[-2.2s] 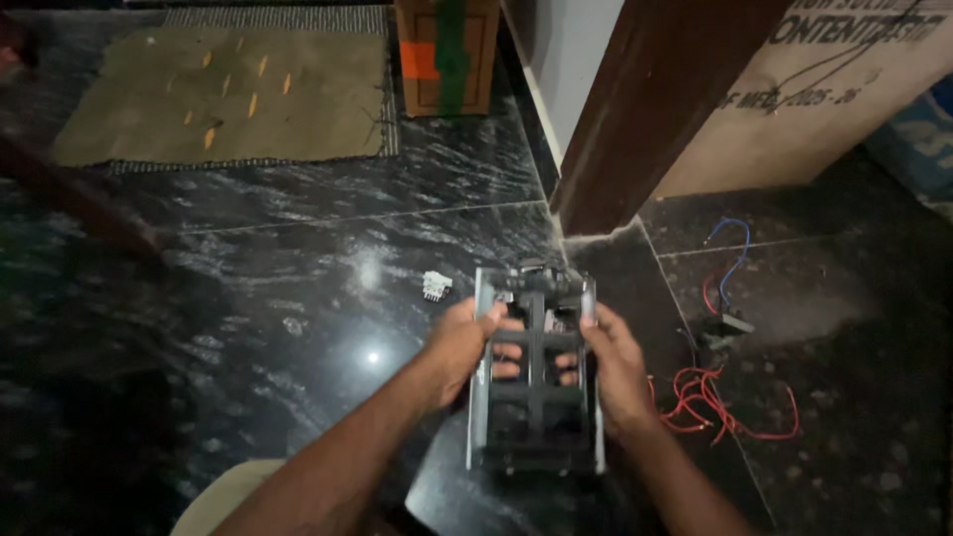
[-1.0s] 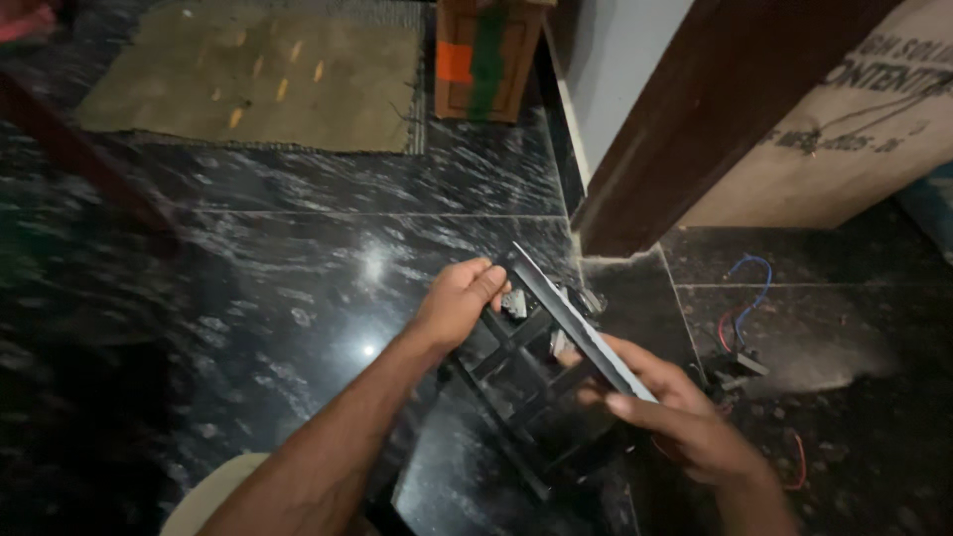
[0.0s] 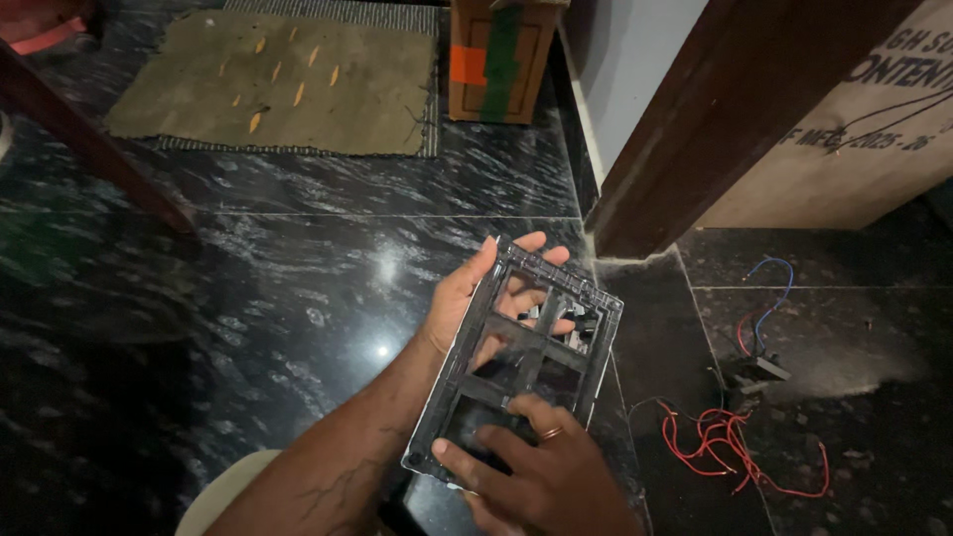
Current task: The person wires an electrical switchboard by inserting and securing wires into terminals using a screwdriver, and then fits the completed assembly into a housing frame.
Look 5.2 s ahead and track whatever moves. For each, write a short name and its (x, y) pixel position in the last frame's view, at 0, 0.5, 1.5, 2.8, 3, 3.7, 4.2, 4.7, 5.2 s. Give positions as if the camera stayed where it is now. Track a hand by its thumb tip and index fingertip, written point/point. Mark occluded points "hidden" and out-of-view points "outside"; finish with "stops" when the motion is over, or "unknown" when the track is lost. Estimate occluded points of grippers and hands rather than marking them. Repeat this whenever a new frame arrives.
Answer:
black grid switchboard frame: (517, 365) (525, 343) (534, 370) (542, 326) (530, 323) (531, 331) (540, 338) (540, 345) (530, 404)
grey modular switch: (583, 343) (583, 343) hidden hidden (605, 354) (612, 337) (609, 330) (606, 336) (579, 349)
left hand: (486, 238)/(543, 238) (486, 249)/(509, 254) (488, 248)/(487, 276) (502, 268)/(509, 272) (492, 259)/(497, 269) (499, 273)/(506, 280) (483, 256)/(510, 284) (489, 262)/(511, 292) (517, 340)/(521, 336)
right hand: (472, 490)/(440, 452) (536, 426)/(556, 365) (625, 355)/(597, 370) (580, 384)/(596, 371) (608, 369)/(619, 349) (609, 352)/(619, 311) (613, 342)/(619, 311) (617, 344)/(611, 316) (595, 364)/(586, 323)

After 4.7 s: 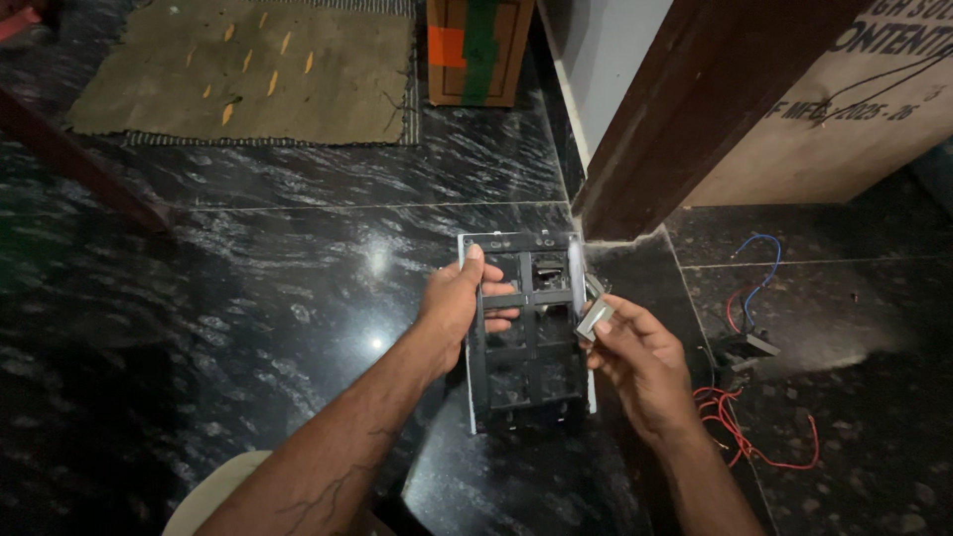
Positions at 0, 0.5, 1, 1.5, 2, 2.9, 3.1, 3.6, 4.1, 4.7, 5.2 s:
black grid switchboard frame: (527, 331) (520, 391) (528, 396) stops
grey modular switch: (594, 319) (567, 333) (564, 320) (552, 327) (551, 330) (530, 294) (549, 330) (501, 398) (513, 361) (527, 315) (526, 320)
yellow screwdriver: hidden hidden hidden hidden hidden hidden hidden hidden hidden (567, 326) (590, 342)
left hand: (473, 249)/(497, 279) (505, 327)/(509, 323) (561, 325)/(570, 311) (543, 316)/(557, 308) (550, 343)/(541, 325) (516, 273)/(537, 288) (523, 286)/(539, 315) (525, 386)/(514, 355) (516, 387)/(516, 386) (526, 297)/(541, 302) (525, 300)/(538, 304)
right hand: (605, 326)/(598, 299) (583, 347)/(573, 307) (577, 339)/(580, 313) (557, 356)/(565, 312) (562, 347)/(562, 317) (531, 514)/(553, 506) outside (570, 493)/(571, 487) (584, 424)/(569, 422) (574, 340)/(577, 329) (577, 345)/(582, 332)

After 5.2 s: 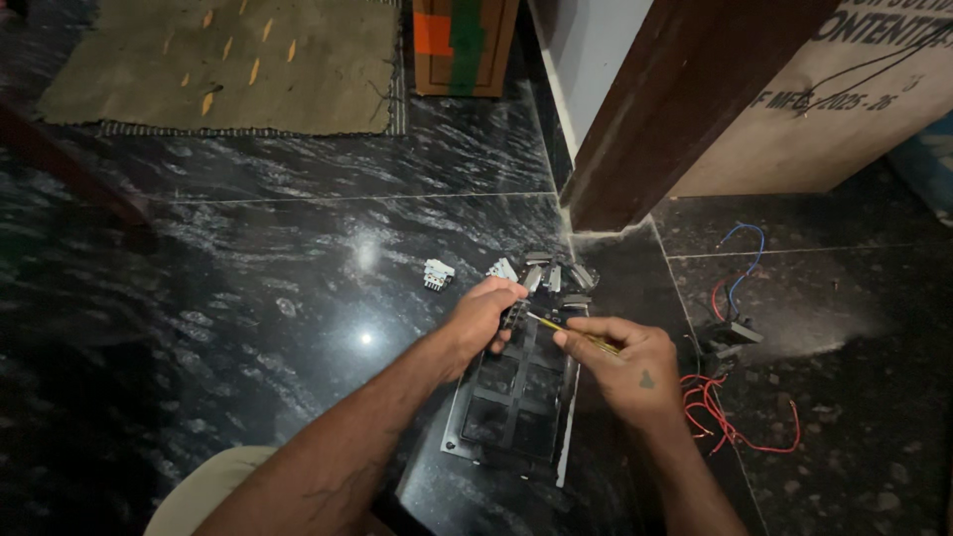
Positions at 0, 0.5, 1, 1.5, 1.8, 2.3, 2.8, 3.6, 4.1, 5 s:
left hand: (512, 294)/(526, 298) (511, 284)/(532, 286) (516, 285)/(540, 276) (516, 287)/(540, 279) (521, 287)/(545, 278) (519, 286)/(543, 278) (522, 285)/(545, 278) (517, 285)/(541, 281) (507, 269)/(531, 265) (516, 281)/(540, 268)
right hand: (565, 339)/(570, 325) (565, 340)/(575, 316) (571, 339)/(572, 322) (579, 319)/(575, 346) (576, 319)/(574, 348) (572, 336)/(576, 340) (573, 343)/(578, 330) (572, 327)/(568, 334) (577, 334)/(581, 321) (574, 327)/(573, 347)

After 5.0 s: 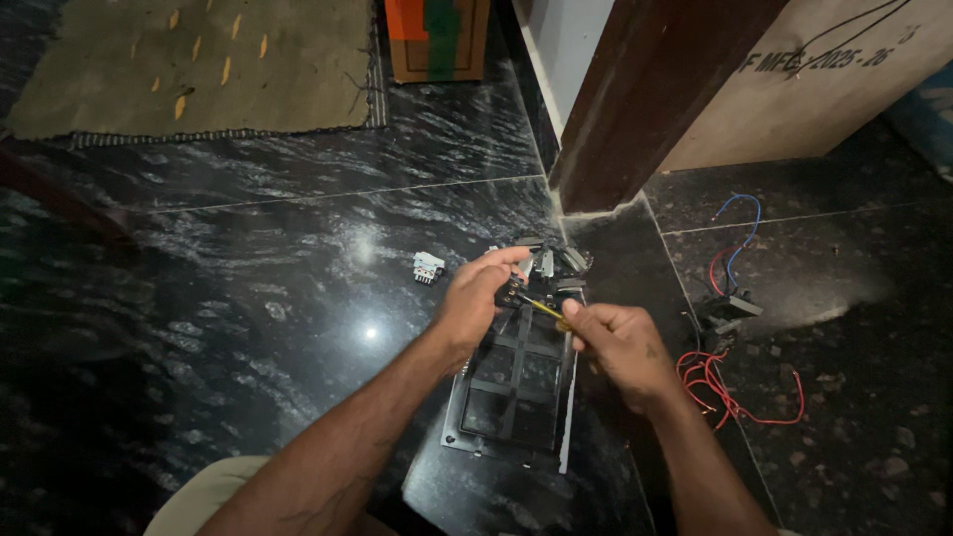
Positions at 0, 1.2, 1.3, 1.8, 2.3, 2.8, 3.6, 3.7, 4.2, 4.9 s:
yellow screwdriver: (560, 317) (559, 311) (565, 317) (565, 314) (565, 313) (568, 315) (575, 312) (576, 311) (585, 311) (563, 317)
right hand: (565, 312)/(565, 332) (563, 311)/(557, 316) (560, 327)/(562, 308) (565, 322)/(563, 311) (561, 324)/(560, 309) (557, 327)/(563, 306) (562, 322)/(569, 302) (562, 322)/(570, 304) (575, 320)/(580, 301) (565, 321)/(564, 328)

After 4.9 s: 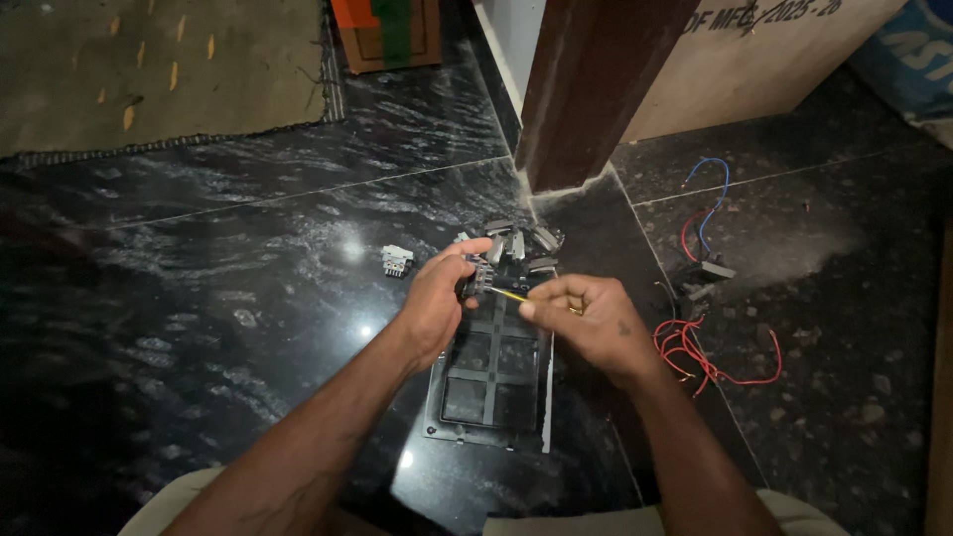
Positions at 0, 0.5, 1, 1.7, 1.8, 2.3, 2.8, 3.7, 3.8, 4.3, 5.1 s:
grey modular switch: (476, 278) (476, 282) (476, 280) (477, 280) (477, 281) (480, 283) (477, 282) (492, 278) (491, 279) (509, 289) hidden
yellow screwdriver: (530, 302) (538, 303) (527, 303) (532, 307) (534, 303) (535, 307) (522, 303) (524, 270) (520, 274) (519, 294) (518, 326)
left hand: (466, 267)/(491, 247) (468, 268)/(492, 248) (466, 268)/(493, 248) (469, 268)/(494, 247) (469, 270)/(496, 249) (474, 271)/(501, 248) (470, 273)/(493, 251) (479, 260)/(486, 257) (481, 265)/(490, 258) (503, 287)/(510, 275) (480, 340)/(485, 293)
right hand: (532, 306)/(532, 313) (529, 315)/(541, 307) (528, 297)/(531, 321) (526, 312)/(525, 317) (524, 319)/(533, 310) (529, 315)/(528, 303) (527, 302)/(531, 320) (524, 285)/(523, 286) (520, 287)/(519, 294) (515, 290)/(509, 309) (502, 354)/(517, 340)

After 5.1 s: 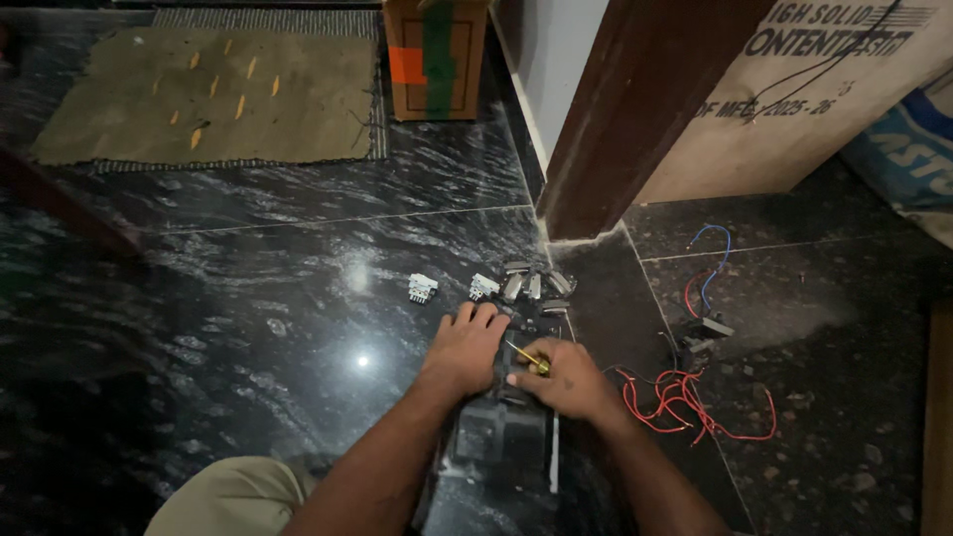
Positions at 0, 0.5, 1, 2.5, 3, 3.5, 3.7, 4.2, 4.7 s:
black grid switchboard frame: (502, 402) (510, 423) (506, 433) (519, 400) (513, 399) (513, 401) (515, 401) (520, 402) (533, 406)
grey modular switch: hidden hidden hidden (552, 342) (556, 354) (536, 357) (523, 343) (508, 338) (506, 346)
yellow screwdriver: (529, 357) (532, 386) (552, 350) hidden hidden hidden hidden (591, 362) (591, 362)
left hand: (492, 367)/(500, 323) (491, 394)/(488, 377) (496, 359)/(478, 366) (493, 335)/(491, 342) (487, 333)/(487, 343) (487, 335)/(488, 344) (490, 336)/(489, 344) (491, 339)/(504, 337) (494, 345)/(500, 347)
right hand: (512, 382)/(526, 370) (515, 367)/(516, 344) (547, 351)/(544, 331) (555, 374)/(547, 309) (562, 388)/(550, 322) (547, 384)/(536, 335) (512, 368)/(512, 330) (501, 356)/(518, 320) (501, 371)/(517, 326)

